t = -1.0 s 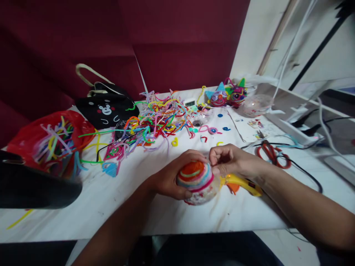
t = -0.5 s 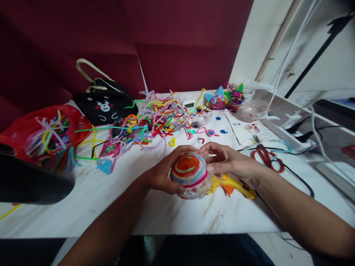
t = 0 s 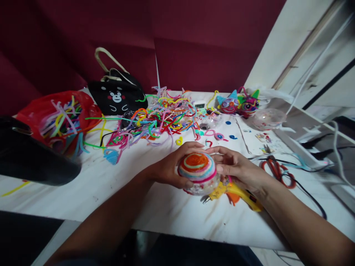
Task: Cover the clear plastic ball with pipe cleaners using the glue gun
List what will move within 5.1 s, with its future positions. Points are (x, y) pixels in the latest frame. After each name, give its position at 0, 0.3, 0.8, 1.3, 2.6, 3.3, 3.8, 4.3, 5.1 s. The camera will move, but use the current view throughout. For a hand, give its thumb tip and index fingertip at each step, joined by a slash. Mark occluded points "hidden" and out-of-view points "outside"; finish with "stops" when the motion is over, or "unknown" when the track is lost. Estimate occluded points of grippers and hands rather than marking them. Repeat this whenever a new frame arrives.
clear plastic ball wrapped with colorful pipe cleaners: (199, 173) (202, 163) (204, 149) (198, 153) (182, 141) (184, 141) (174, 136) (187, 146) (191, 151)
yellow glue gun: (233, 191) (233, 191) (233, 191) (233, 191) (233, 191) (231, 183) hidden hidden (239, 159)
left hand: (194, 196)/(204, 150) (194, 176)/(193, 146) (194, 151)/(189, 140) (205, 169)/(192, 136) (190, 146)/(180, 129) (188, 149)/(179, 127) (180, 142)/(171, 123) (191, 156)/(181, 130) (194, 161)/(189, 136)
right hand: (215, 170)/(207, 154) (217, 161)/(213, 146) (216, 153)/(219, 141) (206, 161)/(215, 146) (243, 186)/(239, 187) (242, 190)/(233, 183) unknown

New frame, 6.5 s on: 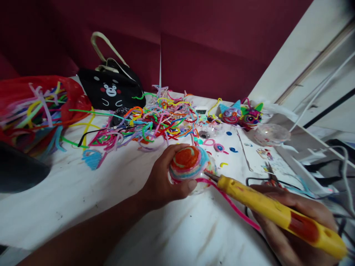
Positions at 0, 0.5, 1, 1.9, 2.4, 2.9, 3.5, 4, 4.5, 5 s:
yellow glue gun: (275, 211) (271, 211) (271, 210) (270, 210) (271, 209) (271, 208) (272, 205) (263, 219) (269, 206) (265, 216)
right hand: (256, 213)/(266, 205) (254, 217)/(270, 201) (255, 217)/(267, 200) (257, 219)/(268, 200) (256, 216)/(270, 200) (256, 216)/(270, 200) (256, 216)/(274, 197) (251, 219)/(253, 209) (254, 217)/(270, 198) (250, 219)/(255, 205)

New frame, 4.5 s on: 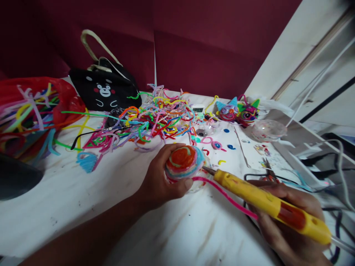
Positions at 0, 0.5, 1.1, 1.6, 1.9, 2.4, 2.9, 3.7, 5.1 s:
yellow glue gun: (266, 203) (262, 213) (262, 213) (264, 214) (266, 210) (271, 201) (270, 204) (272, 205) (264, 214)
right hand: (252, 215)/(267, 195) (248, 216)/(252, 203) (250, 217)/(255, 201) (249, 214)/(255, 203) (251, 213)/(259, 199) (254, 208)/(268, 192) (253, 209)/(264, 194) (252, 208)/(263, 195) (252, 215)/(255, 204)

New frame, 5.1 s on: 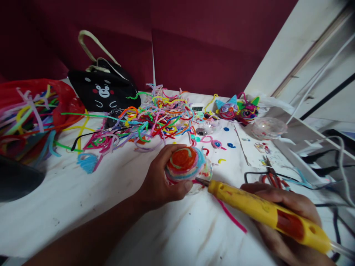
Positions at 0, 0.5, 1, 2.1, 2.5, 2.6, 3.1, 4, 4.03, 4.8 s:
clear plastic ball wrapped with colorful pipe cleaners: (187, 168) (187, 169) (180, 162) (183, 166) (186, 170) (187, 171) (189, 174) (201, 215) (202, 218) (253, 195)
yellow glue gun: (263, 212) (271, 202) (240, 176) (227, 196) stops
left hand: (189, 182)/(186, 150) (189, 183)/(187, 151) (182, 176)/(179, 143) (186, 179)/(182, 146) (186, 183)/(185, 148) (186, 185)/(185, 148) (192, 193)/(190, 151) (190, 252)/(207, 173) (190, 256)/(208, 174) (245, 223)/(230, 144)
right hand: (251, 213)/(255, 201) (252, 209)/(267, 192) (236, 191)/(239, 186) (216, 168)/(217, 173) (210, 166)/(212, 168) (209, 166)/(211, 168) (210, 172)/(214, 172) (229, 224)/(217, 184) (230, 227)/(214, 184) (293, 211)/(255, 166)

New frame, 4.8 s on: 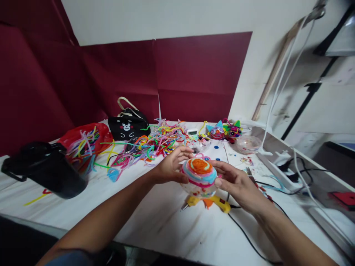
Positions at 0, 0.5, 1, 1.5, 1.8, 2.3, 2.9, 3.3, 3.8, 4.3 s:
clear plastic ball wrapped with colorful pipe cleaners: (200, 177) (220, 166) (209, 169) (208, 175) (208, 175) (208, 176) (207, 175) (196, 162) (189, 153) (192, 157)
yellow glue gun: (207, 201) (207, 201) (207, 201) (207, 201) (207, 201) (207, 201) (207, 201) (208, 195) (207, 192) (238, 156)
left hand: (188, 184)/(192, 153) (210, 172)/(211, 152) (207, 195)/(201, 156) (210, 204)/(203, 161) (209, 203)/(202, 161) (209, 196)/(203, 159) (211, 188)/(205, 162) (198, 169)/(193, 151) (190, 154)/(186, 145) (192, 159)/(189, 148)
right hand: (213, 181)/(206, 165) (230, 175)/(230, 156) (215, 184)/(223, 161) (214, 190)/(223, 168) (218, 187)/(221, 171) (218, 188)/(221, 170) (220, 181)/(220, 177) (221, 202)/(218, 196) (220, 195)/(216, 198) (241, 164)/(242, 159)

